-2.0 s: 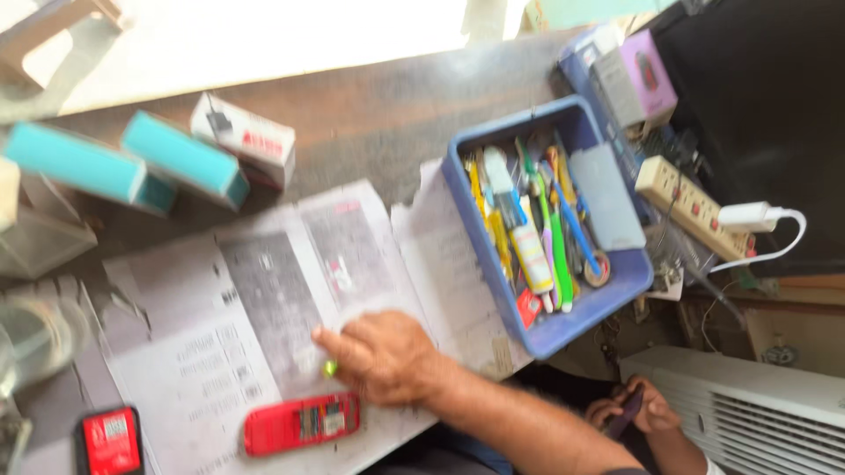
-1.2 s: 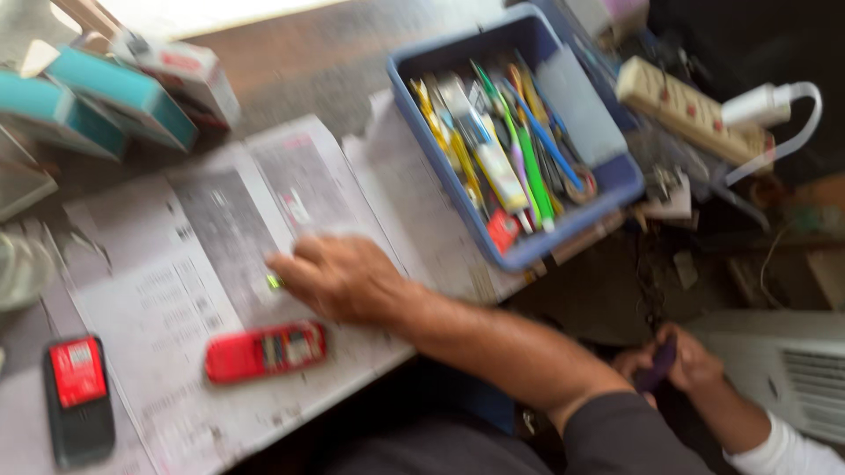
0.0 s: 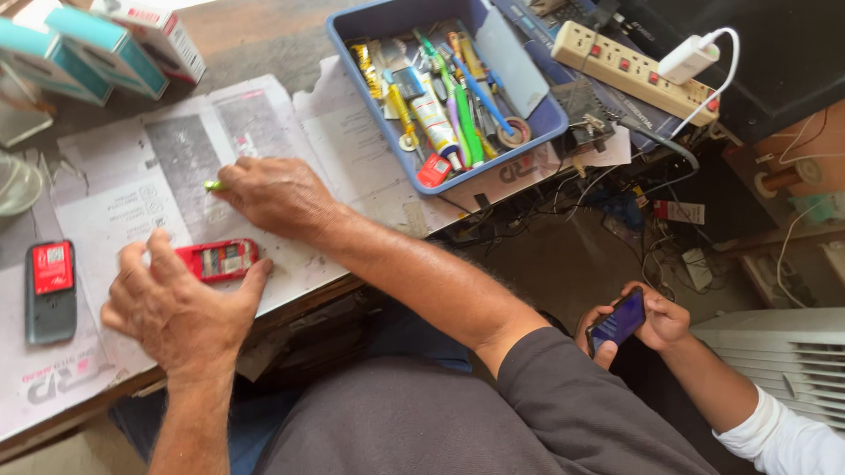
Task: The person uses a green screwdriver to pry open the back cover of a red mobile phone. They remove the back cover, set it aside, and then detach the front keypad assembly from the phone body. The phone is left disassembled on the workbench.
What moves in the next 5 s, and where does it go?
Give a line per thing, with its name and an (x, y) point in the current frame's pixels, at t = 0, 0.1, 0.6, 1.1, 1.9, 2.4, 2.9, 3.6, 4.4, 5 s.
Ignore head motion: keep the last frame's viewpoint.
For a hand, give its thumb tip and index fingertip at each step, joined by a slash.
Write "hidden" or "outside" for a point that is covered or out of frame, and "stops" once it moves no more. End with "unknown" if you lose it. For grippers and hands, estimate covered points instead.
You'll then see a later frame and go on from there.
green screwdriver: (214, 186) (216, 186) (218, 176) (292, 119) (324, 66) (277, 156) (318, 135) (373, 159) stops
red mobile phone body: (211, 261) (209, 265) (224, 259) (235, 258) (213, 247) (192, 248) (192, 248) (170, 240) (179, 227) (179, 213)
left hand: (266, 266)/(163, 235) (266, 272)/(164, 234) (279, 275)/(186, 234) (283, 277)/(191, 232) (259, 286)/(170, 215) (162, 280)/(130, 243) (176, 273)/(141, 248) (170, 282)/(133, 258) (21, 341)/outside (174, 218)/(138, 189)
right hand: (213, 195)/(236, 190) (215, 193)/(237, 187) (218, 186)/(240, 174) (284, 124)/(297, 122) (294, 72)/(271, 85) (263, 167)/(286, 165) (295, 173)/(297, 127) (194, 260)/(187, 220) (195, 249)/(180, 193) (198, 212)/(192, 207)

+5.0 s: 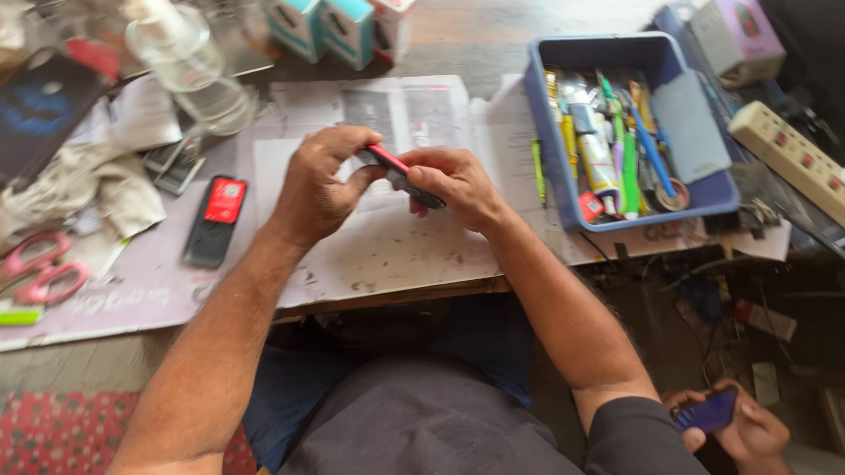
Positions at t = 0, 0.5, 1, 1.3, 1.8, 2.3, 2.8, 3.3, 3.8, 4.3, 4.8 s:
red mobile phone body: (400, 172) (399, 168) (402, 166) (397, 169) (396, 165) (398, 163) (410, 150) (432, 161) (397, 166) stops
black front cover with keypad: (399, 179) (389, 175) (393, 174) (392, 177) (393, 173) (395, 171) (413, 158) (424, 162) (391, 172) (393, 174) (392, 179)
left hand: (385, 174)/(375, 141) (375, 177)/(374, 151) (379, 173)/(376, 154) (372, 174)/(373, 156) (378, 169)/(375, 152) (381, 169)/(375, 150) (386, 177)/(372, 164) (398, 172)/(382, 135) (386, 171)/(374, 146) (389, 180)/(381, 153) (387, 186)/(378, 155)
right hand: (409, 176)/(391, 168) (418, 185)/(385, 164) (413, 181)/(383, 155) (406, 183)/(379, 159) (410, 182)/(383, 153) (410, 180)/(386, 153) (428, 160)/(423, 120) (410, 179)/(397, 170) (397, 192)/(384, 143) (402, 189)/(379, 151) (399, 190)/(376, 159)

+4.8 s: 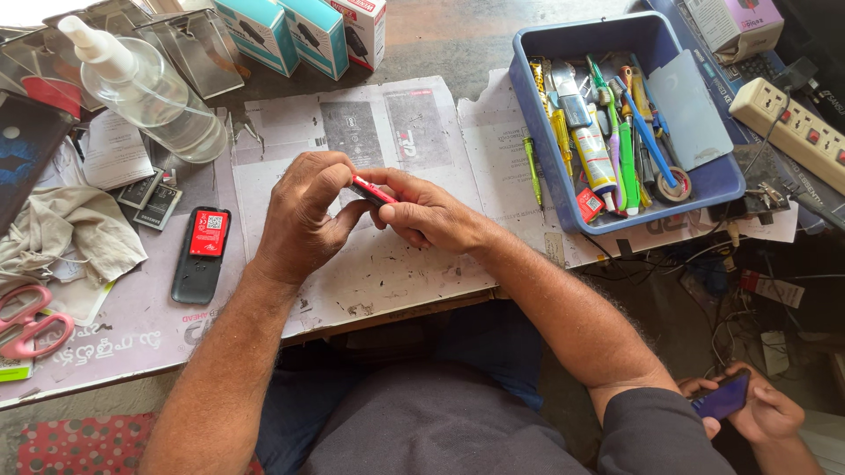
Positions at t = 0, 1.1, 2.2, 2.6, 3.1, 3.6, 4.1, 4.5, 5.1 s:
left hand: (368, 205)/(353, 178) (370, 204)/(352, 189) (365, 202)/(352, 175) (363, 198)/(357, 173) (378, 207)/(386, 191) (381, 207)/(384, 190) (399, 233)/(396, 211) (405, 237)/(399, 212) (401, 229)/(402, 223)
right hand: (381, 210)/(355, 177) (385, 204)/(357, 181) (393, 189)/(358, 177) (388, 183)/(356, 174) (386, 175)/(355, 168) (387, 176)/(355, 167) (388, 171)/(363, 156) (391, 175)/(364, 158) (391, 165)/(360, 158)

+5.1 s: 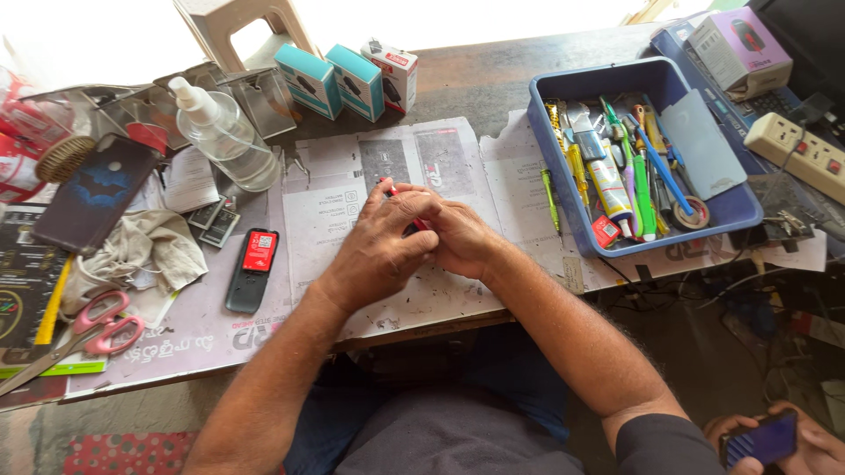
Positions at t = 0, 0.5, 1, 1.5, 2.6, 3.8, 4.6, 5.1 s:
red mobile phone body: (411, 215) (393, 208) (405, 213) (380, 217) (389, 212) (398, 214) (413, 217) (410, 203)
black front cover with keypad: hidden hidden (394, 226) (371, 221) (381, 219) (396, 222) (412, 226) (403, 210)
left hand: (427, 251)/(429, 245) (409, 240)/(420, 231) (388, 213)/(386, 205) (353, 196)/(347, 186) (385, 217)/(351, 197) (402, 226)/(373, 200) (421, 232)/(396, 207) (420, 212)/(377, 164)
right hand: (421, 194)/(394, 189) (421, 199)/(393, 191) (424, 212)/(381, 205) (398, 255)/(385, 221) (408, 236)/(379, 199) (413, 222)/(385, 197) (416, 210)/(392, 201) (416, 200)/(393, 187)

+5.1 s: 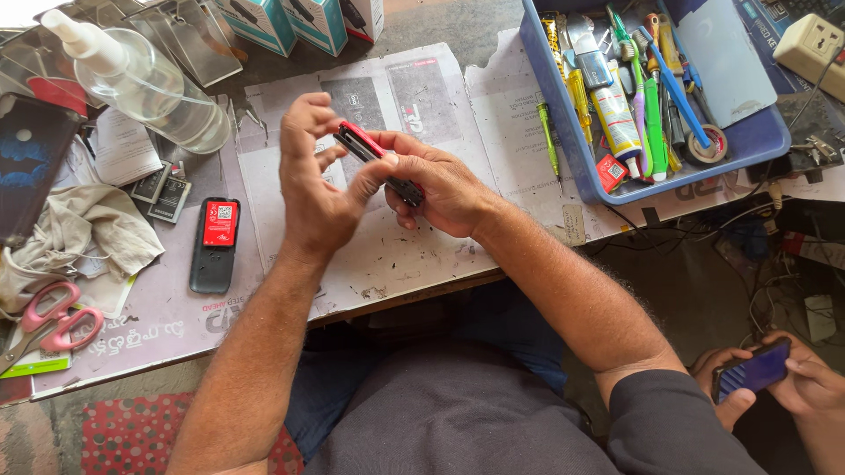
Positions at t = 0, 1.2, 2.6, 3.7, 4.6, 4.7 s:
red mobile phone body: (380, 157) (368, 171) (356, 215) (325, 231) (315, 235) (319, 235)
black front cover with keypad: (375, 165) (354, 183) (281, 172) (261, 189) (272, 185) (277, 183)
left hand: (392, 169)/(335, 112) (332, 145)/(347, 133) (304, 207)/(281, 197) (218, 265)/(157, 245) (288, 204)/(245, 182) (292, 193)/(248, 173)
right hand: (387, 153)/(361, 138) (401, 148)/(365, 145) (383, 204)/(390, 170) (376, 207)/(382, 170) (371, 276)/(356, 173) (372, 274)/(357, 175)

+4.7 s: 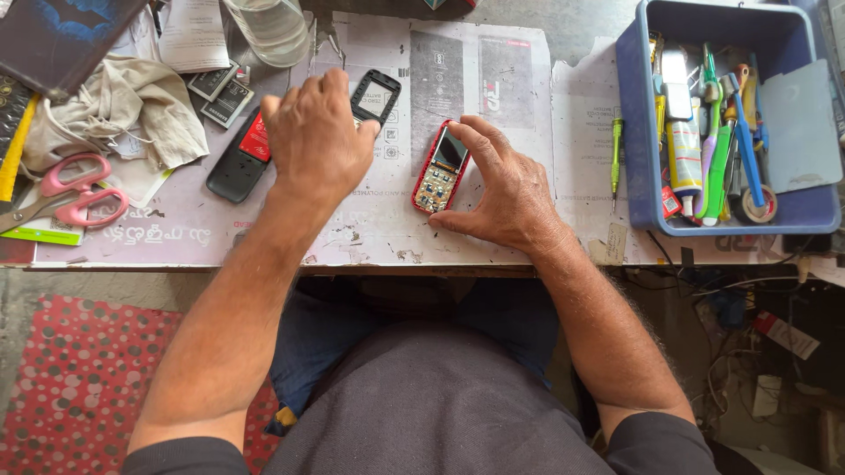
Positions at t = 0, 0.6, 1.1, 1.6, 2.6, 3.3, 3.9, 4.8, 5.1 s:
red mobile phone body: (442, 168) (457, 153) stops
black front cover with keypad: (366, 111) (382, 107) (378, 122) (378, 128) (385, 153) (379, 149) (379, 147) (372, 147) (370, 147)
left hand: (375, 126)/(339, 91) (385, 125)/(380, 110) (393, 147)/(382, 133) (394, 147)/(385, 139) (405, 184)/(421, 128) (399, 162)/(406, 145) (398, 158)/(406, 143) (394, 159)/(402, 147) (382, 160)/(406, 134)
right hand: (433, 228)/(453, 126) (418, 218)/(440, 169) (420, 184)/(434, 166) (427, 178)/(434, 168) (429, 190)/(448, 181) (425, 187)/(436, 179) (423, 187)/(433, 175) (413, 191)/(425, 181) (409, 191)/(431, 174)

